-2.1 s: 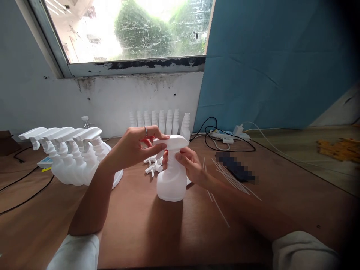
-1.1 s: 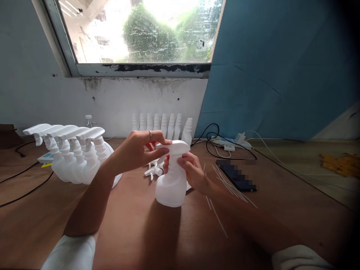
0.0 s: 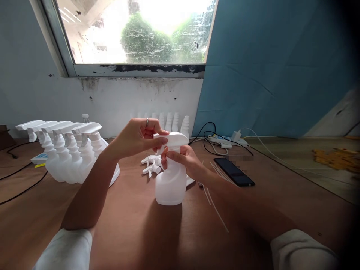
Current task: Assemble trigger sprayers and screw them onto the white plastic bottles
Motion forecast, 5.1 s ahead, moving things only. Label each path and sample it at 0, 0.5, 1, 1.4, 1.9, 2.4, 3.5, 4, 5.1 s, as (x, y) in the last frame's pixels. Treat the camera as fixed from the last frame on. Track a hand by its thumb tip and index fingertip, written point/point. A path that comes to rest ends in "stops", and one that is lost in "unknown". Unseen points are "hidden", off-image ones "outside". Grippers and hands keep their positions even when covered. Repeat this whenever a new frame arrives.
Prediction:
white spray bottle with trigger head: (171, 179) (170, 179) (171, 181) (170, 181) (152, 176) (118, 165) stops
white trigger sprayer head: hidden hidden hidden hidden (189, 180) (189, 180) (189, 180) (189, 185) (176, 197)
left hand: (169, 141)/(158, 142) (168, 142)/(156, 141) (166, 141)/(164, 137) (151, 117)/(154, 119) (142, 141)/(140, 133) (113, 128)/(106, 131) (116, 122)/(110, 115) (183, 190)/(181, 175) (180, 209)/(180, 195)
right hand: (167, 152)/(164, 160) (176, 152)/(164, 156) (171, 154)/(161, 158) (171, 155)/(159, 159) (171, 154)/(159, 139) (210, 118)/(205, 111) (189, 173)/(183, 167) (189, 188)/(191, 183) (183, 191)/(178, 192)

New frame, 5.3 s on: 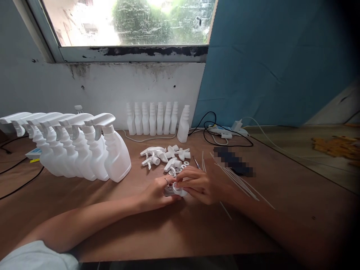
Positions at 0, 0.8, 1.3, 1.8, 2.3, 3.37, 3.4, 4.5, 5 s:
thin white dip tube: (207, 175) (207, 175) (207, 175) (207, 175) (211, 169) (217, 176) (218, 177) (204, 150) (202, 166)
right hand: (186, 189)/(176, 189) (184, 192)/(180, 192) (184, 192)/(178, 192) (199, 164)/(206, 170) (213, 193)/(221, 190) (219, 184)/(224, 183) (220, 185)/(226, 184) (190, 169)/(189, 169) (183, 182)/(180, 183)

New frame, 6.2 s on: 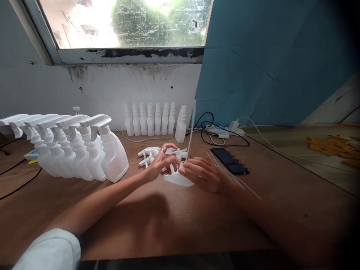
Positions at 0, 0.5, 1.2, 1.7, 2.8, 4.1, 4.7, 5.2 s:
white plastic bottle: (181, 125) (181, 126) (176, 123) (181, 167) (167, 177) (166, 182) stops
white trigger sprayer head: (178, 178) (217, 150) (256, 156) hidden (172, 133) (170, 136) stops
thin white dip tube: (191, 131) (201, 122) (202, 138) hidden hidden hidden hidden hidden
left hand: (176, 157)/(178, 150) (190, 120)/(181, 112) (177, 125)/(183, 111) (189, 170)/(199, 159) (164, 130)/(166, 123) (162, 135)/(164, 131) (162, 136)/(163, 133) (146, 118)/(155, 114)
right hand: (189, 174)/(180, 174) (210, 154)/(219, 143) (227, 164)/(244, 148) unknown

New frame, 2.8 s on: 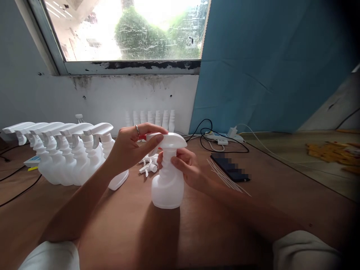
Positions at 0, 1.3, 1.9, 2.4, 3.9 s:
white plastic bottle: (168, 185) (166, 190) (166, 189) (167, 190) (123, 168)
white trigger sprayer head: (172, 143) (170, 146) (169, 146) (168, 147) (117, 132)
left hand: (164, 139)/(166, 132) (162, 144)/(164, 140) (162, 144)/(163, 141) (147, 128)/(155, 124) (118, 134)/(111, 135)
right hand: (172, 156)/(164, 155) (165, 159)/(161, 159) (166, 159)/(159, 162) (163, 164)/(157, 163) (122, 185)/(128, 144)

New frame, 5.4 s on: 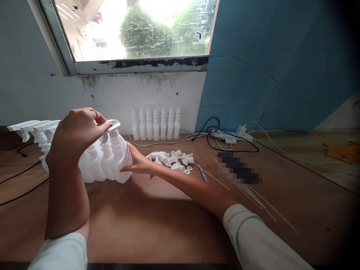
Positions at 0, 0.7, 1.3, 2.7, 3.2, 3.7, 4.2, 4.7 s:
white trigger sprayer head: hidden hidden (162, 157) (171, 190) (170, 191) (170, 190) (170, 191) (174, 190)
small white gasket ring: (187, 172) (187, 172) (187, 172) (177, 186) (175, 188) (174, 188) hidden hidden
left hand: (113, 125)/(106, 128) (108, 117)/(102, 113) (163, 169)/(167, 163) (172, 196)/(176, 188) (171, 196)/(177, 190) (171, 194)/(176, 187) (171, 195)/(176, 191) (171, 195)/(175, 192)
right hand: (120, 173)/(122, 139) (139, 162)/(137, 139) (193, 167)/(190, 170) (182, 193)/(177, 191) (180, 193)/(175, 190) (180, 192)/(175, 191) (180, 193)/(174, 192) (201, 170)/(205, 172)

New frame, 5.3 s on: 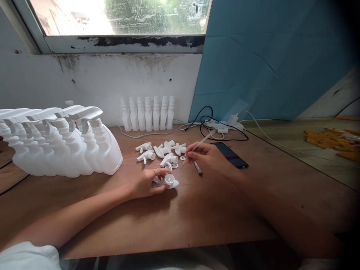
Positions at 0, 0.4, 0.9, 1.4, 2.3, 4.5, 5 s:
white plastic bottle: (126, 116) (126, 116) (126, 116) (126, 116) (126, 115) (166, 156) (172, 166)
white trigger sprayer head: (168, 181) (169, 182) (169, 183) (169, 183) (174, 189) hidden (266, 74)
thin white dip tube: (201, 143) (196, 159) (194, 163) (193, 158) (183, 144) hidden (222, 123)
left hand: (166, 188)/(171, 174) (168, 189)/(172, 175) (169, 189)/(172, 175) (169, 188)/(172, 178) (131, 124)/(122, 121) (151, 166)/(155, 153) (156, 176)/(159, 162)
right hand: (188, 153)/(188, 154) (176, 170)/(174, 174) (172, 175)/(178, 182) (169, 177)/(176, 183) (175, 174)/(172, 174) unknown

